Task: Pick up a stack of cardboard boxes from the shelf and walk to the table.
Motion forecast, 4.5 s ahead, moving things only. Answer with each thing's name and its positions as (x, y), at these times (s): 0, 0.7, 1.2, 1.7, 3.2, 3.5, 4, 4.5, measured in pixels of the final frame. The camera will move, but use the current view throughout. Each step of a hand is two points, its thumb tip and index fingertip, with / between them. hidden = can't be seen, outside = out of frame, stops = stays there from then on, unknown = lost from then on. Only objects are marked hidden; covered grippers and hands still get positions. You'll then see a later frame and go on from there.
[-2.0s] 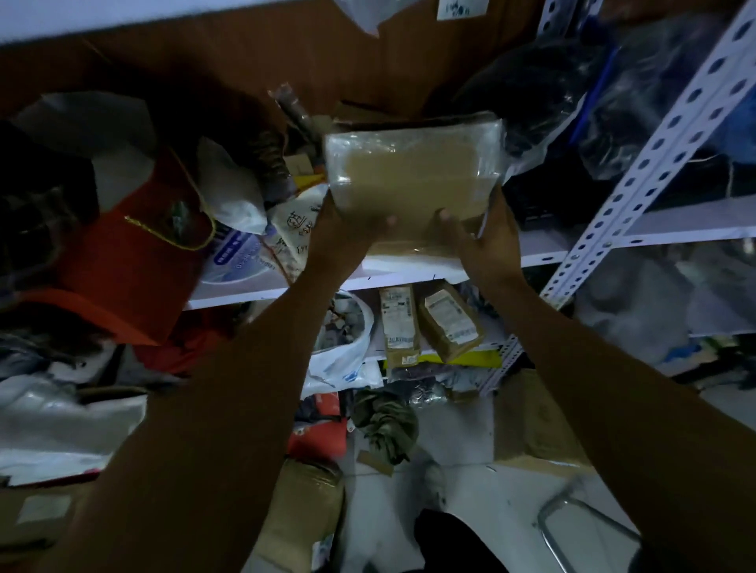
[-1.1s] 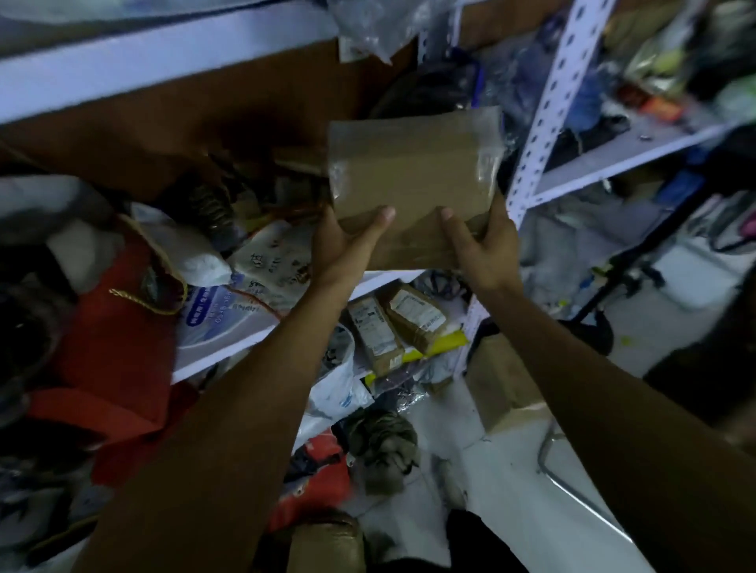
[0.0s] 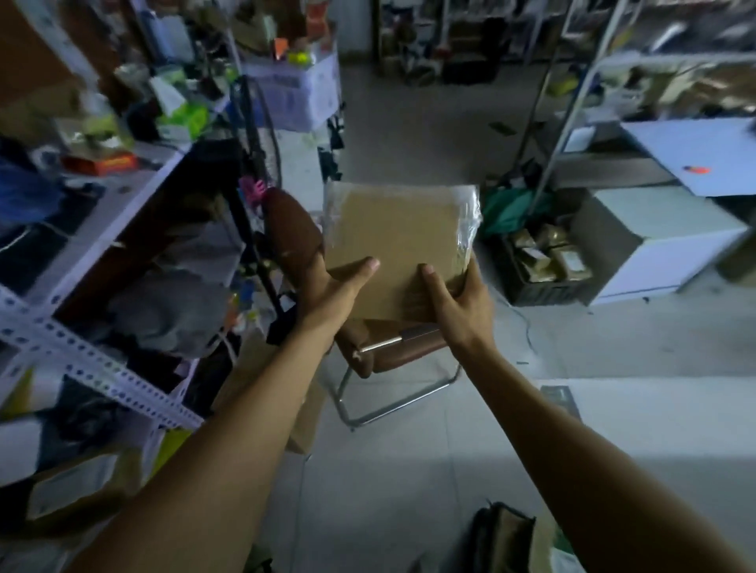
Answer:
taped brown cardboard box: (399, 252) (658, 192) outside outside outside outside outside outside
left hand: (379, 260)/(344, 243) (633, 192)/(601, 183) (753, 174)/(744, 164) outside outside outside outside outside
right hand: (425, 263)/(452, 240) (685, 209)/(714, 205) outside outside outside outside outside outside

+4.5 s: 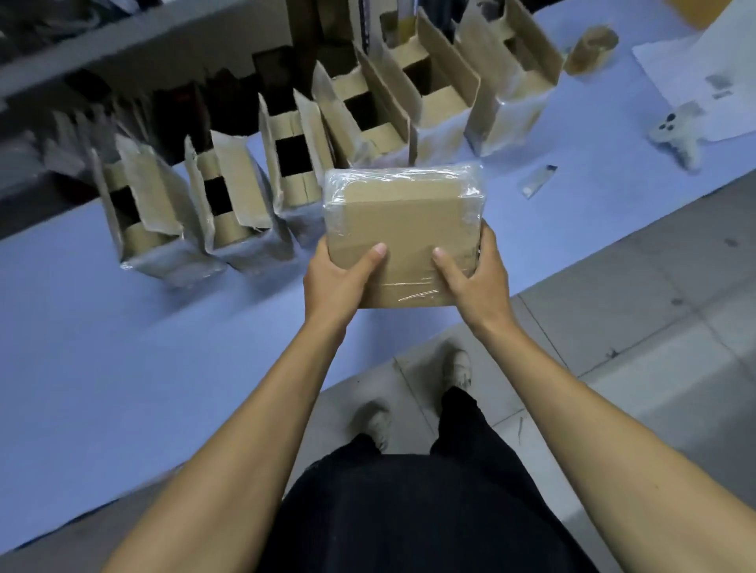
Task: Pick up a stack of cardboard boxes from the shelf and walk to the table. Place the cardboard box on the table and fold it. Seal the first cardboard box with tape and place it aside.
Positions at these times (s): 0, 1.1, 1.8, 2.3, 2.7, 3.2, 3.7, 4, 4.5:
taped brown cardboard box: (404, 236) (340, 259) (341, 265) (346, 268) (345, 255) (347, 255) (352, 258) (354, 258) (354, 270)
orange and blue tape dispenser: (419, 223) (419, 223) (419, 223) (419, 223) (419, 223) (408, 217) (418, 218) (416, 192) (328, 224)
left hand: (384, 246)/(356, 231) (327, 295)/(274, 277) (346, 274)/(313, 246) (359, 279)/(314, 248) (354, 262)/(312, 231) (356, 264)/(321, 231) (370, 276)/(317, 232) (360, 299)/(320, 234) (369, 296)/(318, 238)
right hand: (435, 248)/(465, 216) (392, 278)/(383, 223) (358, 258)/(351, 228) (364, 267)/(352, 237) (366, 250)/(355, 223) (409, 216)/(409, 210) (415, 228)/(411, 228) (414, 214)/(430, 188) (347, 250)/(331, 214)

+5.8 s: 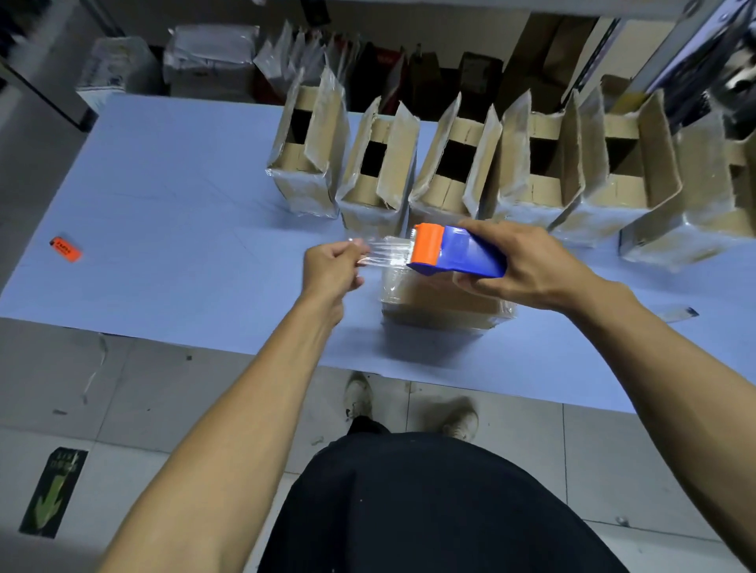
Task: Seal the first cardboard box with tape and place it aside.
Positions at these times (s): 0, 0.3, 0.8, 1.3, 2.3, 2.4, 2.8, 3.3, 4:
taped brown cardboard box: (444, 295) (444, 295) (444, 295) (455, 291) (469, 282) (471, 281) (477, 281) (475, 278) (482, 322)
orange and blue tape dispenser: (455, 250) (455, 259) (463, 257) (479, 262) (575, 291) (568, 289) (590, 302) (559, 300) (567, 269)
left hand: (360, 242)/(370, 252) (368, 265)/(378, 274) (376, 255)/(385, 271) (400, 238)/(408, 251) (504, 267)/(488, 235) (501, 267)/(486, 234) (501, 268)/(485, 249) (504, 269)/(489, 252) (488, 265)/(488, 251)
right hand: (461, 277)/(454, 230) (461, 284)/(457, 237) (465, 278)/(464, 227) (476, 282)/(473, 220) (566, 312)/(565, 278) (561, 311)/(570, 285) (571, 326)/(586, 300) (553, 317)/(560, 294) (568, 293)/(583, 270)

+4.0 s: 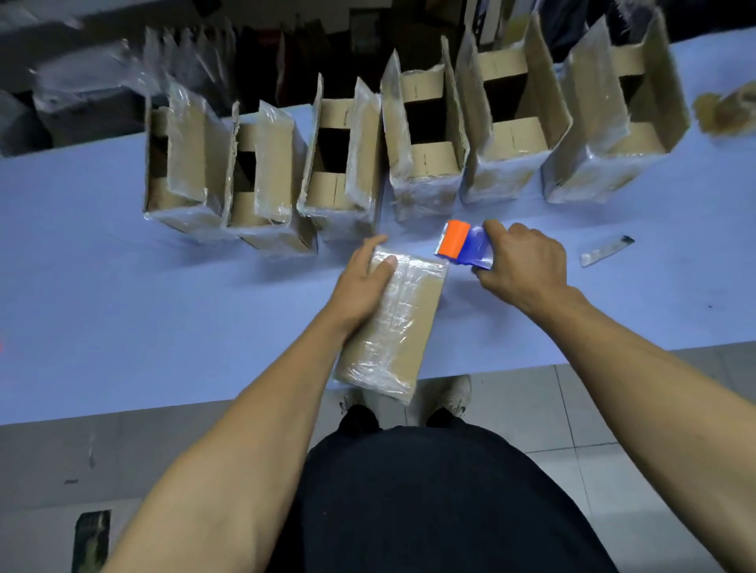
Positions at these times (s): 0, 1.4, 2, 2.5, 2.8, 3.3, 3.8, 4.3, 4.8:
taped brown cardboard box: (393, 324) (405, 331) (403, 326) (402, 328) (406, 327) (412, 335) (410, 330) (405, 328) (372, 294)
orange and blue tape dispenser: (467, 245) (468, 256) (456, 266) (466, 264) (511, 272) (485, 284) (466, 264) (457, 279) (457, 279)
left hand: (392, 259)/(392, 241) (363, 229)/(371, 248) (377, 253)/(371, 255) (401, 248)/(399, 272) (404, 249)/(399, 271) (417, 256)/(410, 268) (386, 253)/(382, 267) (383, 250)/(387, 257) (348, 237)/(347, 234)
right hand: (482, 264)/(493, 236) (474, 277)/(488, 231) (460, 290)/(470, 240) (468, 289)/(478, 238) (510, 297)/(518, 243) (502, 299)/(497, 269) (447, 291)/(461, 245) (431, 255)/(422, 262) (392, 223)/(393, 235)

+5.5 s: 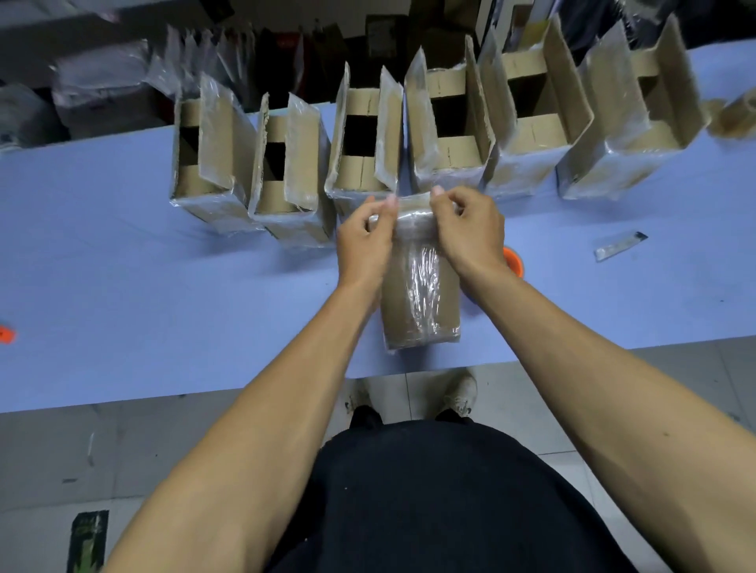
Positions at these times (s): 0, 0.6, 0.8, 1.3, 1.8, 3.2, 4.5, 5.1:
taped brown cardboard box: (419, 272) (393, 284) (387, 288) (402, 330) (398, 328) (398, 338) (415, 332) (414, 330)
orange and blue tape dispenser: (509, 260) (509, 260) (509, 260) (509, 260) (475, 262) (414, 235) (489, 255) (476, 255)
left hand: (399, 205)/(403, 209) (340, 275)/(335, 293) (354, 274)/(321, 258) (381, 279)/(367, 270) (381, 270)/(381, 263) (357, 222)/(366, 227) (392, 250)/(394, 277) (392, 250)/(394, 275)
right hand: (437, 188)/(431, 213) (438, 270)/(459, 273) (432, 270)/(440, 250) (420, 265)/(424, 259) (468, 291)/(487, 246) (425, 267)/(437, 227) (495, 286)/(505, 251) (503, 269)/(501, 244)

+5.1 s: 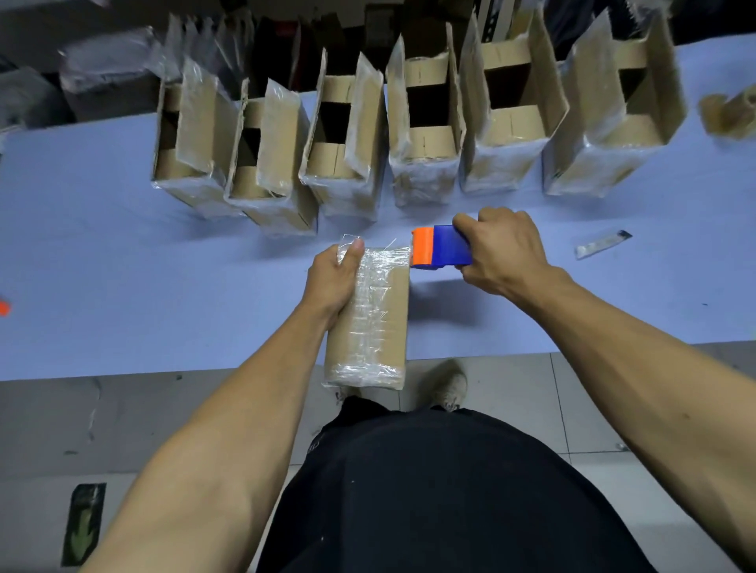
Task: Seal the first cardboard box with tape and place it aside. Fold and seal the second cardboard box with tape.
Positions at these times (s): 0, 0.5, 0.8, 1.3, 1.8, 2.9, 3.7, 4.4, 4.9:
taped brown cardboard box: (370, 317) (371, 318) (375, 324) (374, 329) (340, 277) (360, 251) (147, 273) (85, 174) (74, 170)
orange and blue tape dispenser: (445, 247) (442, 242) (448, 229) (448, 262) stops
left hand: (360, 238)/(362, 263) (366, 240)/(367, 265) (362, 244)/(365, 268) (355, 254)/(360, 259) (317, 220)/(317, 210) (357, 282)/(351, 262) (141, 297)/(152, 278) (82, 189)/(95, 182) (162, 168)/(140, 127)
right hand: (469, 261)/(468, 236) (457, 253)/(452, 228) (452, 272)/(466, 225) (391, 250)/(386, 266) (363, 205)/(364, 222) (381, 272)/(394, 242) (163, 286)/(196, 259) (92, 177)/(126, 167) (160, 205)/(171, 197)

